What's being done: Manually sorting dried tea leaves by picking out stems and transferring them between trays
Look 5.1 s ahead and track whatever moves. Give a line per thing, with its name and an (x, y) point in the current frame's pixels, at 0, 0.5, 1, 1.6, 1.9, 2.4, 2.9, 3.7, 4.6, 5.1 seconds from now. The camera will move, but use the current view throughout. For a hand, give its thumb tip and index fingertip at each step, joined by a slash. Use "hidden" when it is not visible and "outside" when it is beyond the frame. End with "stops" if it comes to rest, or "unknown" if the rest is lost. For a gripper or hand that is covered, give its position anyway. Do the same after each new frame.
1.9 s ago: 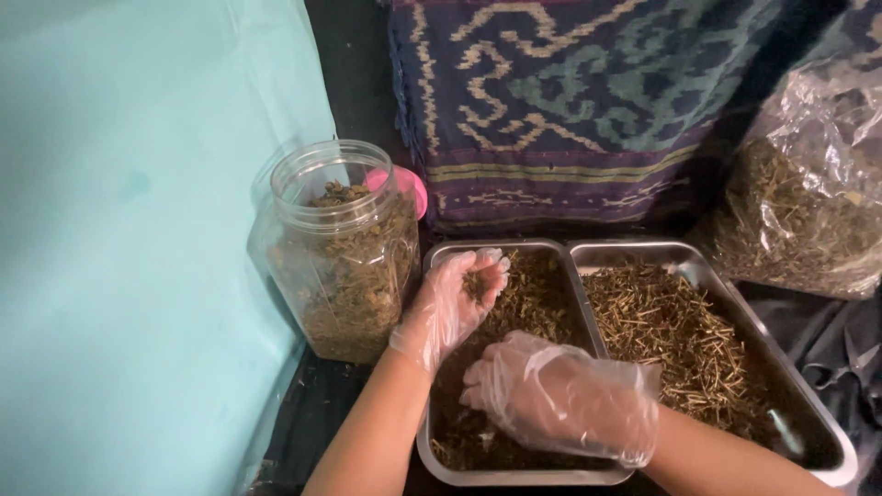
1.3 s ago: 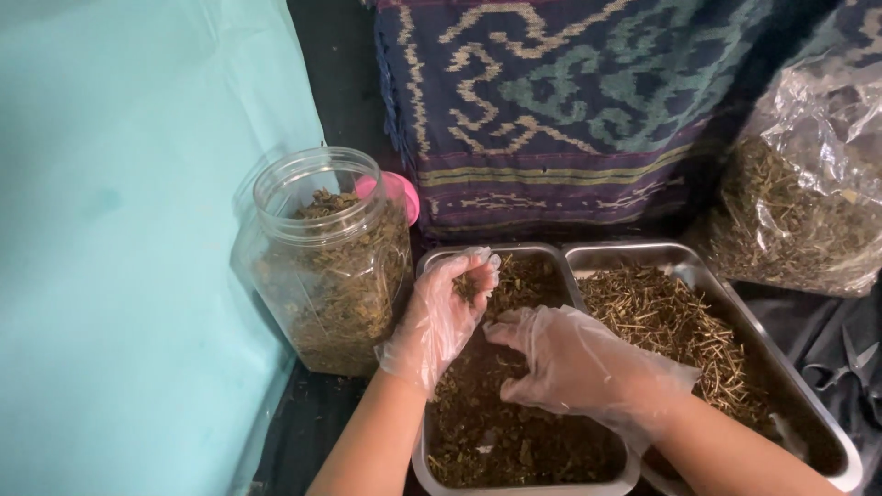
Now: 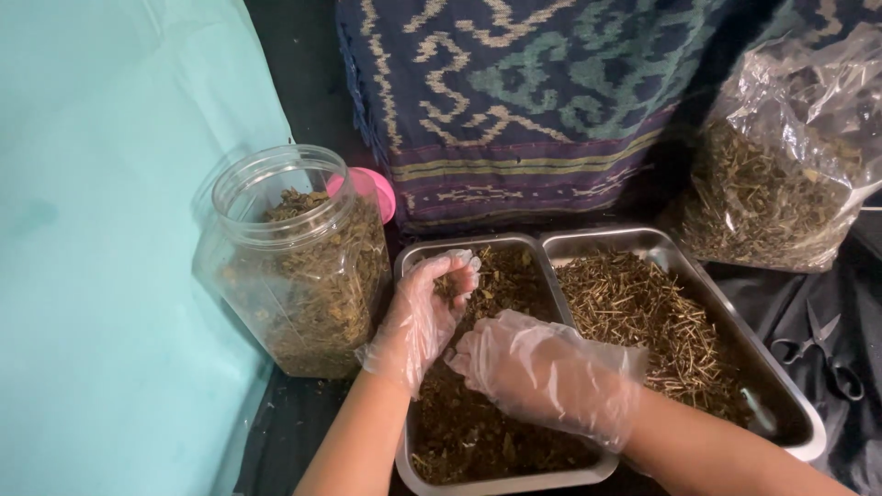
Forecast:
handful of dried tea leaves: (446, 288) (431, 287) (475, 313) (444, 290) (447, 292) (445, 294) (445, 292) (449, 295) (454, 298) (457, 297)
left hand: (450, 262)/(459, 262) (438, 257)/(445, 253) (469, 269)/(498, 283) (445, 262)/(459, 261) (447, 266)/(461, 264) (448, 266)/(461, 265) (447, 266)/(460, 266) (457, 270)/(474, 270) stops
right hand: (500, 339)/(474, 334) (501, 318)/(504, 325) (490, 298)/(490, 303) (521, 334)/(518, 327) (521, 312)/(512, 320) (522, 309)/(512, 315) (491, 342)/(488, 347) (525, 307)/(503, 302) (545, 372)/(519, 346) (535, 318)/(511, 298)

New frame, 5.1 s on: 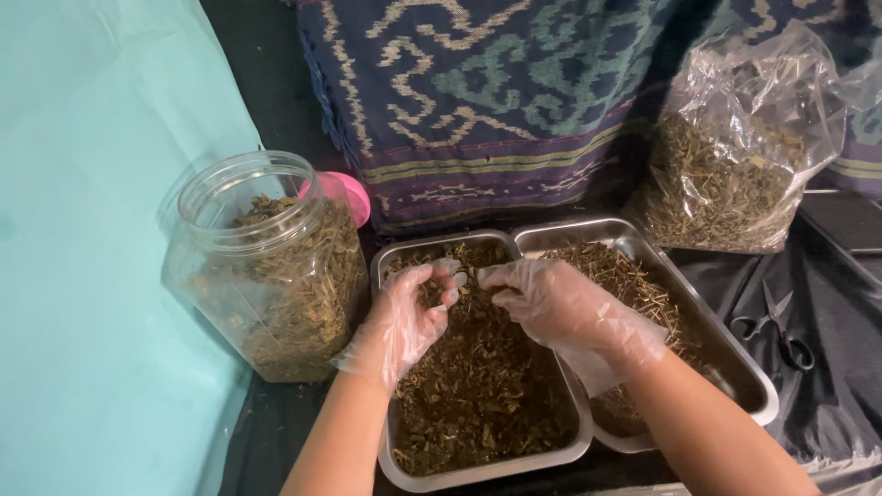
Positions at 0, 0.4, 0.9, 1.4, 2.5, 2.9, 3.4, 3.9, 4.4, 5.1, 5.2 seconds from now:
handful of dried tea leaves: (430, 293) (428, 294) (426, 296) (440, 299) (445, 297) (443, 297) (400, 288) (406, 289) (411, 287) (452, 309) (448, 315)
left hand: (433, 268)/(448, 270) (432, 269)/(448, 270) (430, 269)/(446, 271) (440, 272)/(465, 275) (435, 259)/(477, 275) (430, 253)/(455, 269) (409, 255)/(408, 267) (413, 263)/(415, 270) (417, 262)/(420, 270) (449, 275)/(474, 288) (444, 273)/(471, 284)
right hand: (502, 307)/(481, 290) (489, 293)/(489, 286) (491, 330)/(488, 325) (479, 279)/(470, 275) (454, 314)/(451, 315) (470, 289)/(450, 275) (491, 307)/(435, 281) (494, 286)/(476, 289) (493, 326)/(482, 320) (485, 285)/(471, 283) (487, 290)/(457, 286)

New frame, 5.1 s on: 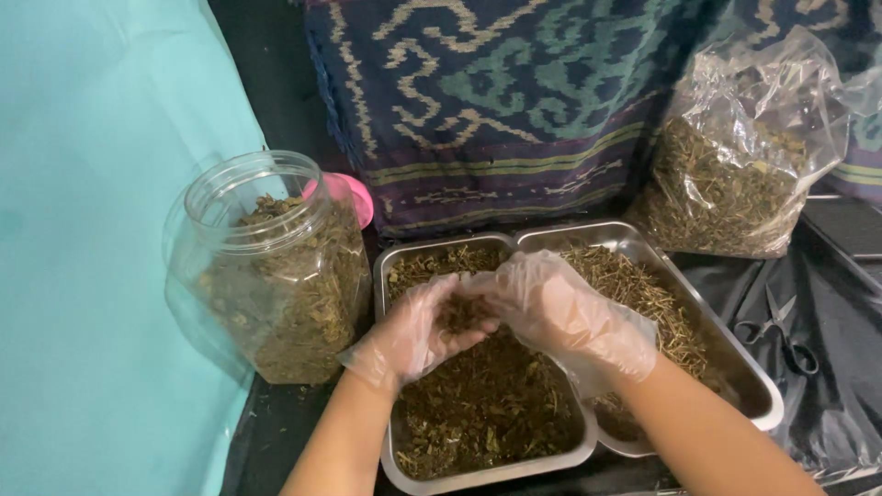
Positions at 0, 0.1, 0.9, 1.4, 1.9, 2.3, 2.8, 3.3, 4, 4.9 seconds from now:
handful of dried tea leaves: (458, 313) (453, 318) (438, 303) (422, 295) (440, 307) (453, 314) (437, 287) hidden hidden hidden
left hand: (455, 279)/(479, 291) (450, 276)/(477, 287) (443, 275)/(462, 281) (428, 271)/(443, 274) (445, 276)/(473, 285) (448, 272)/(475, 282) (444, 253)/(450, 284) (246, 100)/(261, 125) (274, 80)/(289, 108) (464, 261)/(477, 268)
right hand: (491, 288)/(477, 286) (494, 293)/(463, 289) (498, 281)/(484, 276) (495, 281)/(481, 274) (506, 259)/(491, 272) (492, 281)/(472, 282) (483, 320)/(469, 319) (487, 326)/(470, 314) (488, 324)/(469, 317) (483, 312)/(489, 285)

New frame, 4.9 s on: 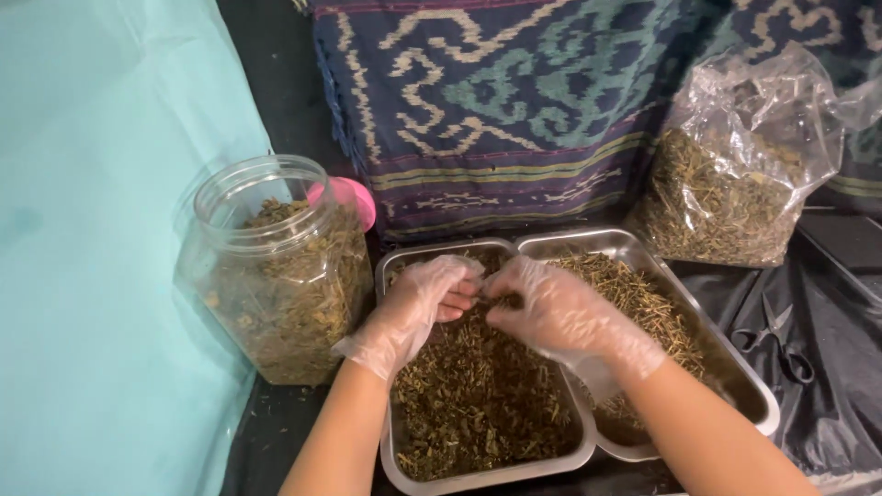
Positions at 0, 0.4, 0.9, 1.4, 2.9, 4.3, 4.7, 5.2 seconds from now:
left hand: (464, 265)/(476, 272) (449, 257)/(455, 261) (445, 265)/(453, 265) (452, 273)/(464, 278) (437, 267)/(453, 280) (412, 256)/(430, 256) (412, 257)/(430, 257) (421, 257)/(440, 262)
right hand: (481, 315)/(488, 288) (492, 333)/(459, 324) (497, 301)/(468, 283) (484, 297)/(476, 293) (467, 290)/(461, 294) (459, 333)/(455, 334) (475, 316)/(469, 308) (476, 320)/(473, 316)

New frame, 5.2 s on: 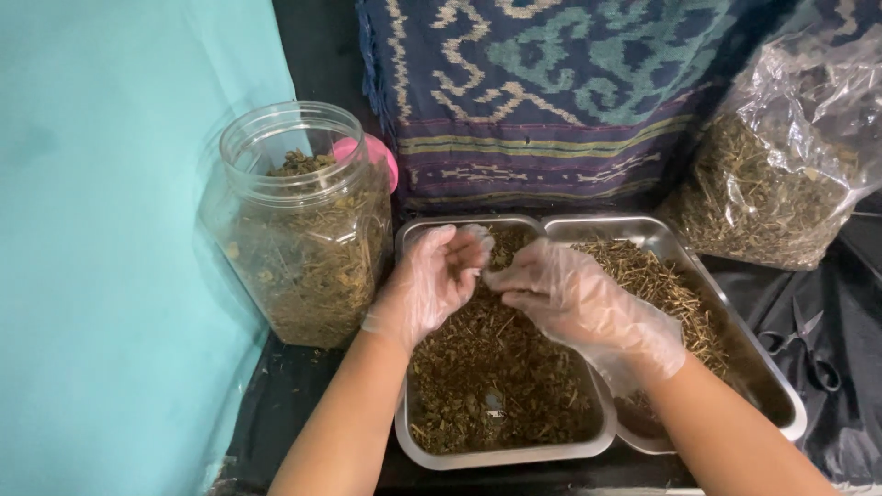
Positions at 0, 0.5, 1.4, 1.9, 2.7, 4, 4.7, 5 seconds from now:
handful of dried tea leaves: (452, 271) (461, 275) (475, 286) (436, 257) (440, 257) (444, 258) (453, 263) (463, 266)
left hand: (454, 228)/(473, 235) (462, 235)/(481, 245) (482, 248)/(503, 264) (444, 225)/(453, 233) (445, 228)/(449, 235) (444, 227)/(454, 233) (447, 227)/(464, 232) (457, 229)/(477, 236)
right hand: (511, 299)/(507, 295) (504, 301)/(486, 268) (498, 271)/(488, 254) (520, 388)/(490, 315) (550, 426)/(506, 342) (516, 322)/(501, 307) (522, 314)/(507, 309) (518, 283)/(508, 277)

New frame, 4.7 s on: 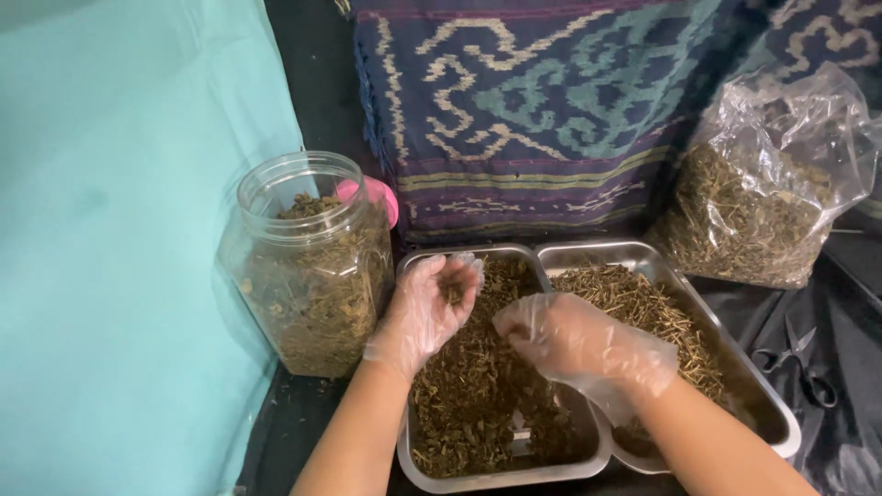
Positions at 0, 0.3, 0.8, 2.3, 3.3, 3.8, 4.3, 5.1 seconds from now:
handful of dried tea leaves: (451, 291) (459, 294) (454, 290) (443, 285) (430, 284) (432, 290) (429, 286) (436, 289)
left hand: (444, 258)/(460, 262) (453, 259)/(472, 265) (449, 260)/(465, 263) (440, 261)/(451, 264) (434, 258)/(442, 260) (431, 261)/(441, 261) (434, 263)/(442, 265) (439, 264)/(447, 266)
right hand: (515, 336)/(501, 332) (511, 308)/(502, 302) (515, 310)/(496, 304) (520, 317)/(516, 321) (507, 317)/(494, 310) (499, 326)/(494, 317) (496, 358)/(474, 339) (492, 340)/(484, 339)

